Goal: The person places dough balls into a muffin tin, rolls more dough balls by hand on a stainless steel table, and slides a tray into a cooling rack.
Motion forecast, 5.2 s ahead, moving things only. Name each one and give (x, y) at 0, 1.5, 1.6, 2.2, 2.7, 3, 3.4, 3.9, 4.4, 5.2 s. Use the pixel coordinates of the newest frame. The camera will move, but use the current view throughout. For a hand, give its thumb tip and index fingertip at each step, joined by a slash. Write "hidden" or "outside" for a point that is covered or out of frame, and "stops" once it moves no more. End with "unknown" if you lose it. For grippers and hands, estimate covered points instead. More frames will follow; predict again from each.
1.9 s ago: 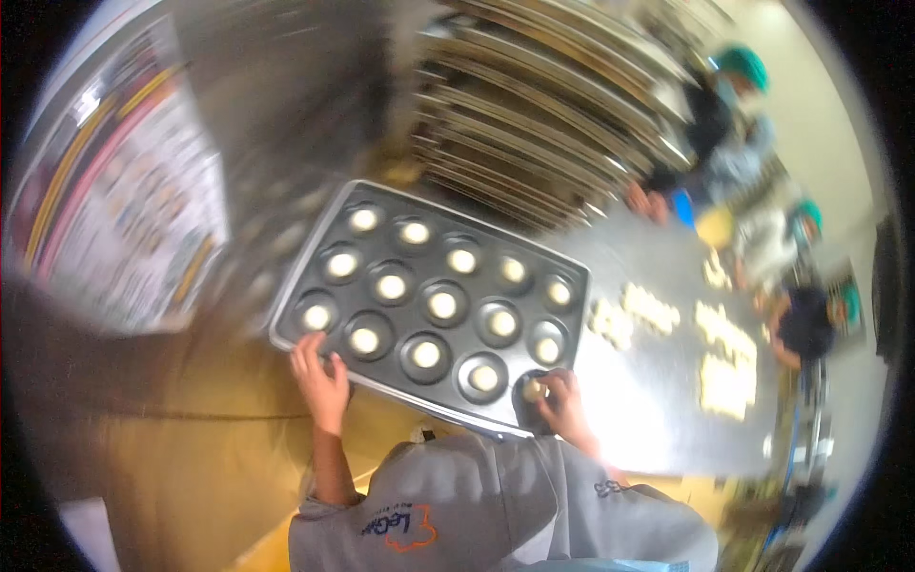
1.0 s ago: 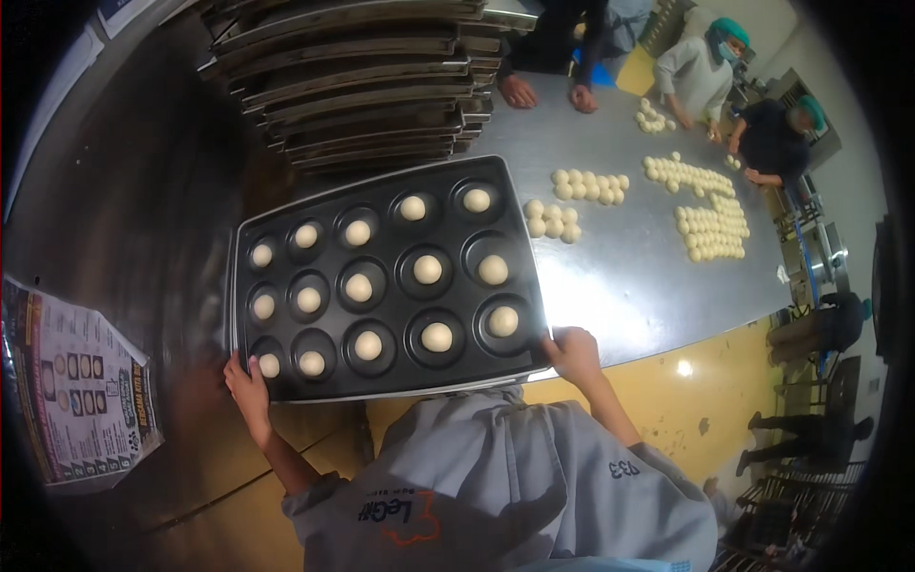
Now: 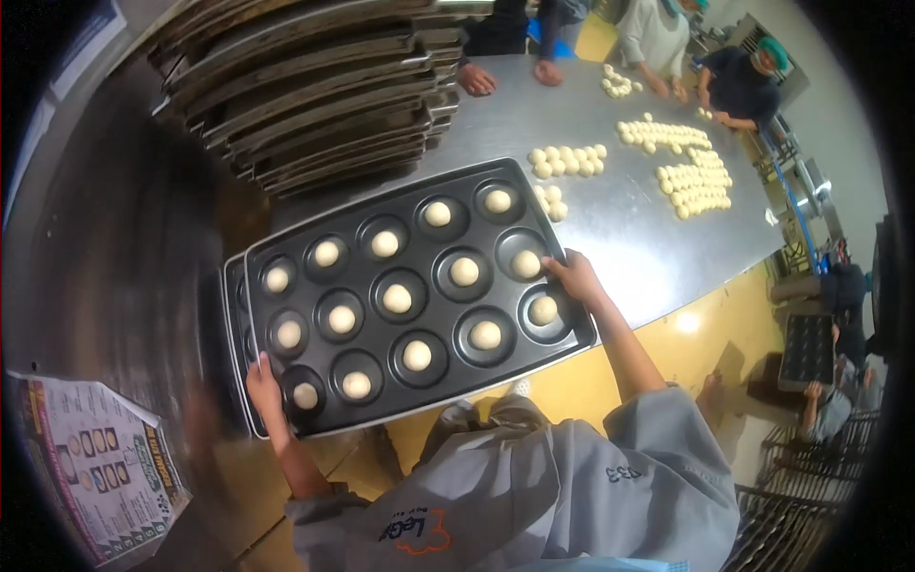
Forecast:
dark muffin tray: (405, 299) (724, 472) (726, 472) (724, 483) (712, 502) (699, 504) (699, 508) (690, 507) (719, 517) (705, 518)
dough ball: (542, 310) (666, 541) (669, 539) (676, 527) (678, 528) (678, 525) (686, 524) (672, 532) hidden hidden
left hand: (259, 352)/(266, 365) (746, 360)/(738, 347) (749, 363)/(743, 350) (760, 421)/(761, 409) (756, 463)/(756, 454) (740, 470)/(738, 465) (738, 485)/(736, 480) (730, 468)/(720, 471) (734, 497)/(725, 504) (698, 449)/(697, 445)
right hand: (543, 258)/(552, 264) (674, 545)/(667, 547) (675, 543)/(668, 545) (672, 533)/(662, 536) (652, 538)/(643, 535) (641, 545)/(638, 538) (646, 548)/(641, 541) (641, 551)/(632, 551) (634, 545)/(632, 541) (666, 543)/(670, 536)

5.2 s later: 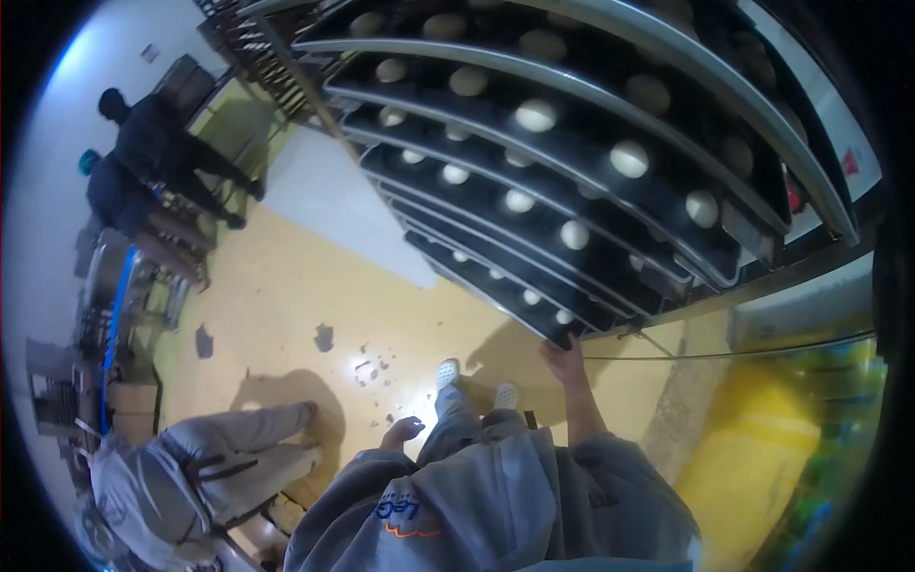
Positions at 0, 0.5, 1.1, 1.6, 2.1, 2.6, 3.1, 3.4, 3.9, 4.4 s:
left hand: (427, 424)/(422, 418) (417, 471)/(413, 466) (437, 571)/(430, 565) outside outside outside outside outside outside outside
right hand: (573, 339)/(559, 337) (576, 321)/(564, 319) (518, 436)/(518, 431) (404, 487)/(404, 483) outside outside outside outside outside outside

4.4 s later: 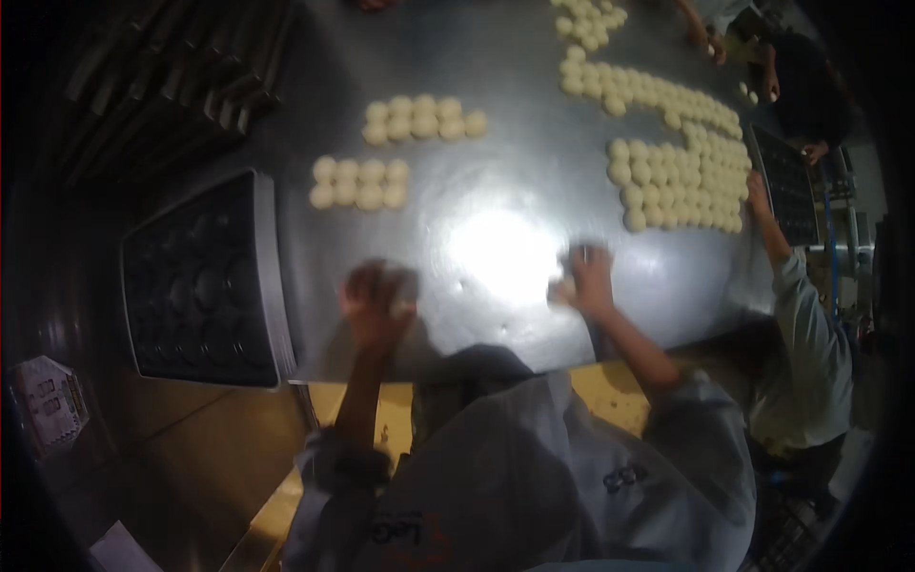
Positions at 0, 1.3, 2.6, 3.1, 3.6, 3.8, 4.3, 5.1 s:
dough ball: (400, 306) (422, 306) (243, 359) (251, 347) stops
dough ball: (563, 290) (552, 294) (261, 282) (242, 284) stops
left hand: (418, 296)/(411, 279) (429, 303)/(429, 292) (264, 354)/(237, 335) (269, 355)/(239, 326) (409, 306)/(408, 284) (419, 311)/(420, 288) (427, 319)/(422, 297) (474, 291)/(464, 265)
right hand: (546, 277)/(555, 261) (540, 284)/(542, 282) (276, 291)/(262, 264) (388, 316)/(384, 291) (531, 260)/(540, 240) (551, 158)/(564, 126) (545, 92)/(547, 65) (592, 252)/(611, 217)

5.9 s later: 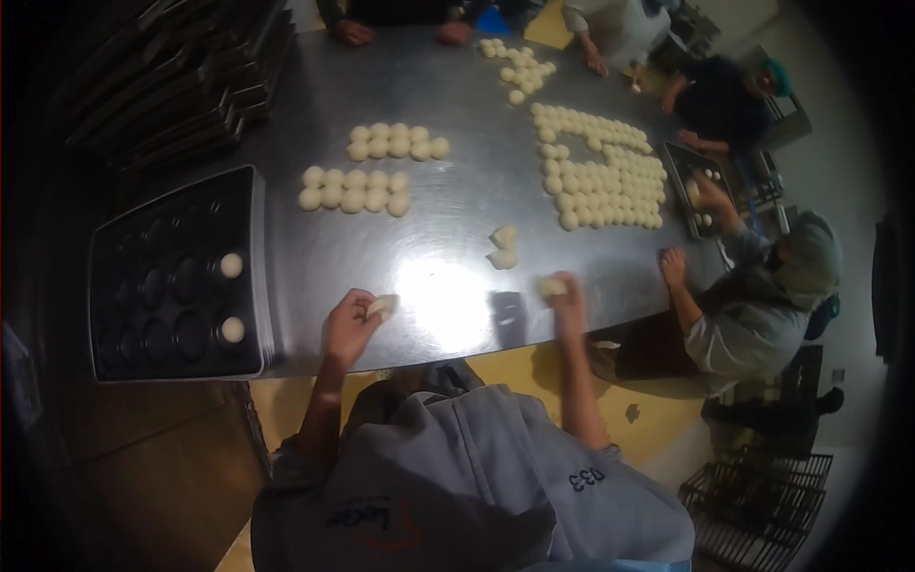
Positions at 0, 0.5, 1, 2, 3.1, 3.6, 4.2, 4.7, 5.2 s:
dough ball: (552, 287) (470, 325) (494, 296) (536, 319) (538, 286) (543, 303) (553, 286) (553, 276) (211, 221)
dough ball: (379, 307) (358, 355) (342, 309) (366, 330) (400, 293) (396, 303) (371, 291) (339, 319) (187, 409)
left hand: (372, 315)/(365, 300) (363, 355)/(367, 339) (361, 305)/(359, 299) (374, 317)/(371, 310) (405, 293)/(404, 284) (403, 296)/(402, 289) (391, 304)/(375, 274) (350, 336)/(344, 302) (194, 415)/(165, 386)
right hand: (545, 295)/(544, 283) (463, 329)/(465, 317) (482, 295)/(489, 287) (528, 307)/(532, 296) (535, 276)/(541, 276) (536, 290)/(542, 290) (546, 299)/(552, 272) (552, 283)/(544, 266) (235, 227)/(228, 202)

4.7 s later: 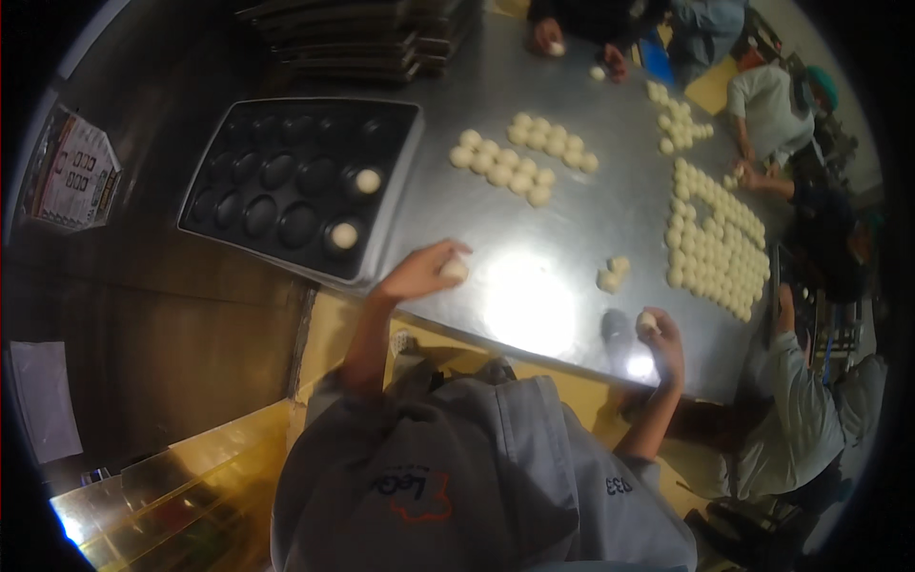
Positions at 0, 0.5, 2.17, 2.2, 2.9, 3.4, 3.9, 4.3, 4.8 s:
dough ball: (648, 323) (382, 133) stops
dough ball: (453, 269) (272, 274) (300, 224) stops
dough ball: (609, 282) (609, 282) (551, 276) (540, 278) (548, 312) (512, 284) (558, 286) (555, 282) (545, 312)
dough ball: (618, 266) (618, 266) (619, 336) (619, 333) (585, 322) (627, 323) (607, 297) (608, 297) (593, 326)
left hand: (458, 286)/(467, 256) (276, 281)/(264, 243) (566, 292)/(567, 278) (555, 292)/(554, 275) (547, 312)/(547, 305) (524, 297)/(526, 288) (554, 296)/(560, 291) (554, 288)/(559, 282) (546, 307)/(551, 300)
right hand: (643, 330)/(643, 313) (393, 148)/(395, 125) (602, 336)/(614, 329) (604, 330)/(618, 322) (571, 324)/(576, 317) (605, 321)/(609, 308) (592, 308)/(598, 298) (592, 306)/(599, 299) (583, 327)/(588, 318)

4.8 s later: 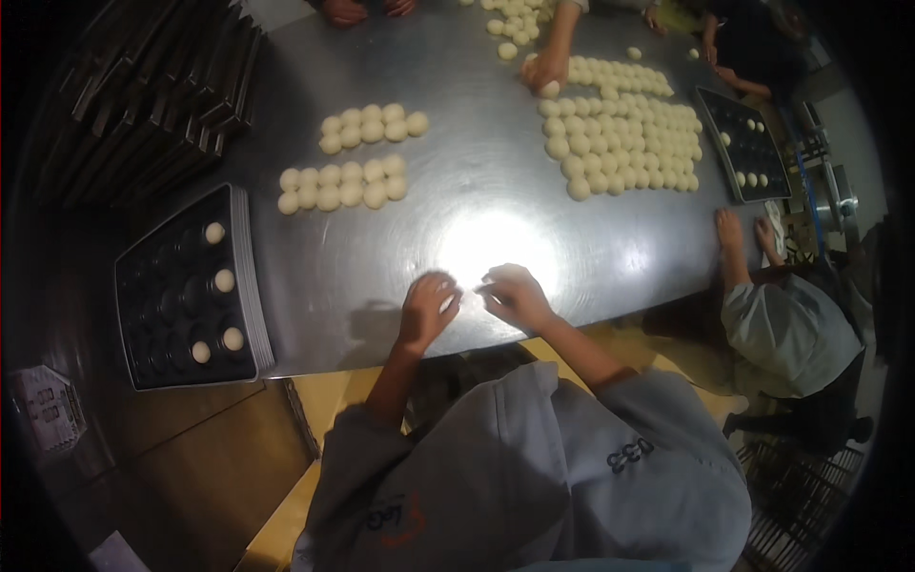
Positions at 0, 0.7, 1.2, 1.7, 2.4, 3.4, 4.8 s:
dough ball: (445, 302) (424, 263) (440, 293) (417, 287) (325, 300) (181, 305) (188, 293)
dough ball: (495, 295) (498, 243) (487, 281) (516, 264) (526, 228) (199, 245) (185, 244)
left hand: (446, 293)/(446, 285) (434, 272)/(433, 266) (441, 288)/(438, 281) (428, 295)/(416, 269) (342, 306)/(330, 283) (200, 311)/(180, 292) (364, 260)/(369, 230)
right hand: (493, 294)/(492, 284) (493, 252)/(500, 246) (483, 279)/(487, 273) (505, 279)/(503, 253) (523, 232)/(521, 220) (198, 257)/(195, 238) (505, 252)/(508, 245)

